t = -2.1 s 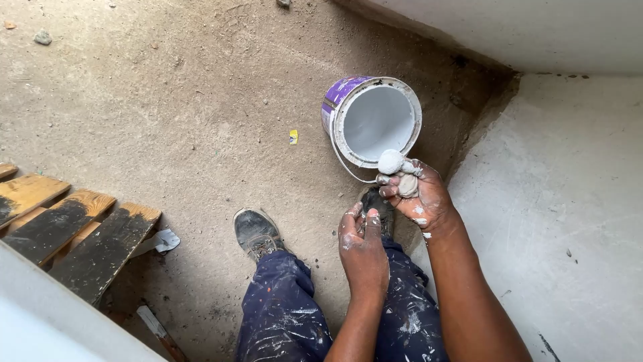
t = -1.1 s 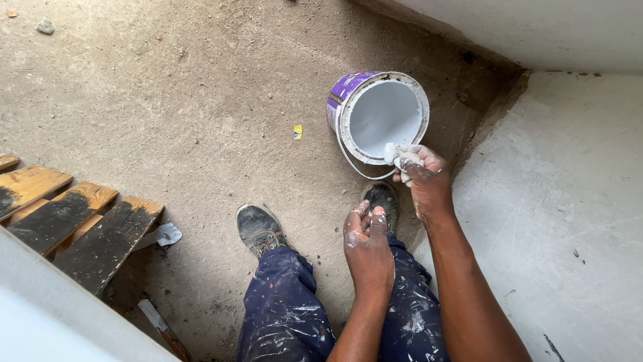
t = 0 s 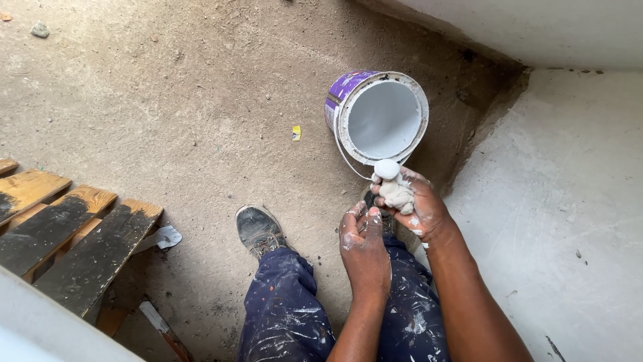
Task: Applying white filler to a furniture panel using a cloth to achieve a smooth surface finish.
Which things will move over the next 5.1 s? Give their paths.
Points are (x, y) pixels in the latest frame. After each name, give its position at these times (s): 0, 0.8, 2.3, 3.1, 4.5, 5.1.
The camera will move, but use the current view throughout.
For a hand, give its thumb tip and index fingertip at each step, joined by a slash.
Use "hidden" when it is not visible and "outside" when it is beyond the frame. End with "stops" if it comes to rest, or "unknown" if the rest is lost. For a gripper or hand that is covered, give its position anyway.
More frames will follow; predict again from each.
white wadded cloth: (395, 185) (378, 150) hidden (379, 130) (380, 147) (402, 155)
left hand: (373, 211)/(365, 204) (375, 210)/(368, 202) (382, 209)/(349, 191) (380, 206)/(354, 193) (380, 209)/(360, 196) (388, 225)/(365, 201)
right hand: (397, 174)/(378, 172) (377, 162)/(374, 146) (383, 113)/(380, 123) (387, 125)/(386, 119) (370, 129)/(370, 140) (410, 158)/(397, 139)

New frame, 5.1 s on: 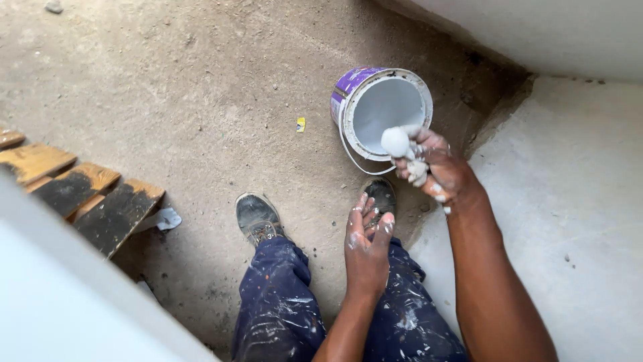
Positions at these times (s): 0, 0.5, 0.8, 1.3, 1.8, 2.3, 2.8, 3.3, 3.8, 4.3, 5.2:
white wadded cloth: (405, 151) (477, 231) (433, 183) (389, 152) (375, 189) (262, 273) (184, 222) outside (83, 173) (164, 275) hidden
left hand: (387, 217)/(366, 194) outside/(446, 337) outside/(412, 319) (411, 303)/(383, 267) outside outside outside outside unknown
right hand: (412, 154)/(400, 135) (482, 226)/(445, 218) (439, 182)/(427, 157) (391, 156)/(387, 145) (377, 172)/(371, 174) (270, 285)/(235, 208) (182, 231)/(180, 204) (50, 337)/outside (82, 192)/(82, 163) (111, 301)/(145, 268) unknown

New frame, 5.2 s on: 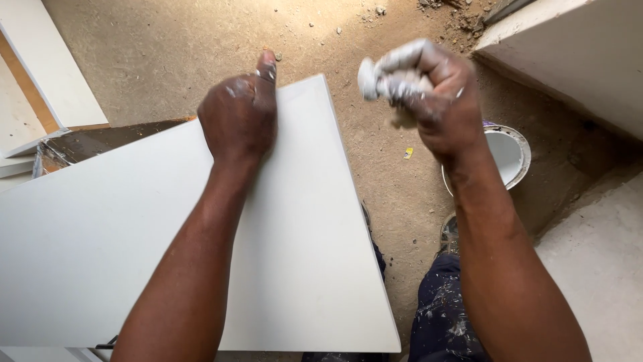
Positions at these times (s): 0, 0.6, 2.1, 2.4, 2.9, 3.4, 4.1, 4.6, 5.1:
white wadded cloth: (387, 84) (402, 256) (422, 280) (429, 245) (483, 223) (482, 147) (480, 160) (471, 177) (475, 189)
left hand: (266, 56)/(252, 117) (241, 35)/(222, 84) (234, 55)/(236, 78) (255, 141)/(269, 158) outside (461, 229)/(446, 212) (457, 224)/(445, 210) (461, 225)/(451, 211) (462, 260)/(467, 259)
right hand: (382, 75)/(385, 77) (397, 270)/(391, 246) (415, 288)/(414, 278) (425, 253)/(427, 237) (482, 228)/(478, 214) (482, 156)/(480, 152) (488, 152)/(482, 154) (475, 168)/(473, 169) (476, 172)/(463, 185)

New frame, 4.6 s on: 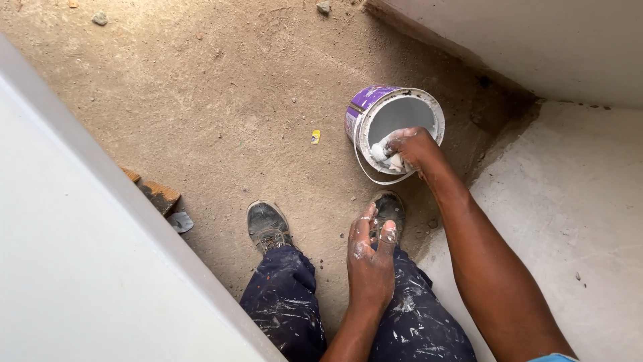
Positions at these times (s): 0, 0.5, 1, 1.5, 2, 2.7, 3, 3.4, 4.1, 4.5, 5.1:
white wadded cloth: (387, 154) (395, 169) (358, 328) (253, 294) (331, 355) outside (232, 286) outside (194, 235) outside outside
left hand: (389, 223)/(373, 204) (399, 272)/(405, 267) outside outside outside outside outside/(5, 346) outside/(4, 349) outside outside outside
right hand: (390, 143)/(387, 143) (392, 147)/(381, 166) (356, 334)/(347, 300) (266, 304)/(240, 291) outside/(321, 347) outside (222, 307)/(237, 298) outside (218, 244)/(200, 227) outside outside

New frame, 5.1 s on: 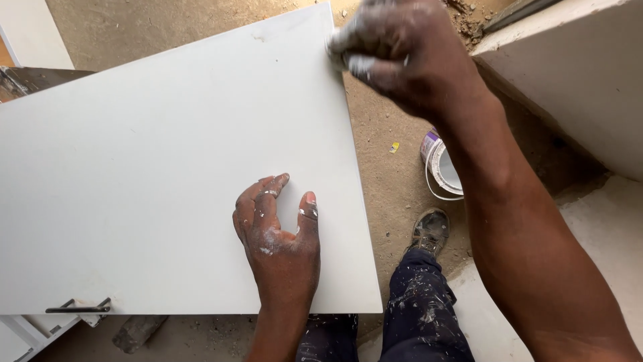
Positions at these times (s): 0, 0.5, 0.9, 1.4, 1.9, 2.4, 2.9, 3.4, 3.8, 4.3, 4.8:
white wadded cloth: (339, 52) (402, 321) (483, 214) (463, 153) (462, 150) (456, 174) (454, 173) (451, 176) (479, 219) (431, 287) (407, 306)
left hand: (306, 200)/(289, 181) (323, 213)/(300, 193) (525, 359)/(530, 339) (427, 237)/(410, 212) (431, 222)/(416, 201) (441, 221)/(428, 202) (441, 223)/(429, 204) (443, 223)/(419, 201) (436, 250)/(438, 250) outside outside/(394, 350)
right hand: (350, 57)/(334, 54) (408, 330)/(396, 321) (476, 213)/(480, 206) (459, 158)/(458, 156) (463, 156)/(460, 154) (461, 174)/(460, 169) (457, 165)/(458, 165) (449, 170)/(450, 173) (482, 198)/(466, 199) (442, 295)/(428, 266) (411, 306)/(402, 290)

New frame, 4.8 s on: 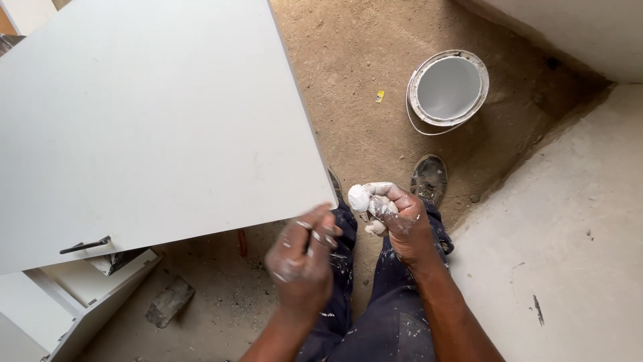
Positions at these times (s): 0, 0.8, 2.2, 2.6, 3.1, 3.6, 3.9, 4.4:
white wadded cloth: (368, 204) (366, 221) (311, 90) outside outside (300, 38) (337, 143) (416, 167)
left hand: (328, 221)/(330, 213) (273, 185)/(285, 194) (228, 86)/(240, 99) (212, 19)/(217, 24) (207, 26)/(218, 35) (217, 37)/(229, 52) (233, 66)/(248, 84) (431, 212)/(429, 208)
right hand: (370, 201)/(364, 193) (361, 226)/(361, 217) (315, 96)/(313, 87) outside outside (294, 21)/(290, 35) (330, 132)/(325, 143) (419, 153)/(414, 158)

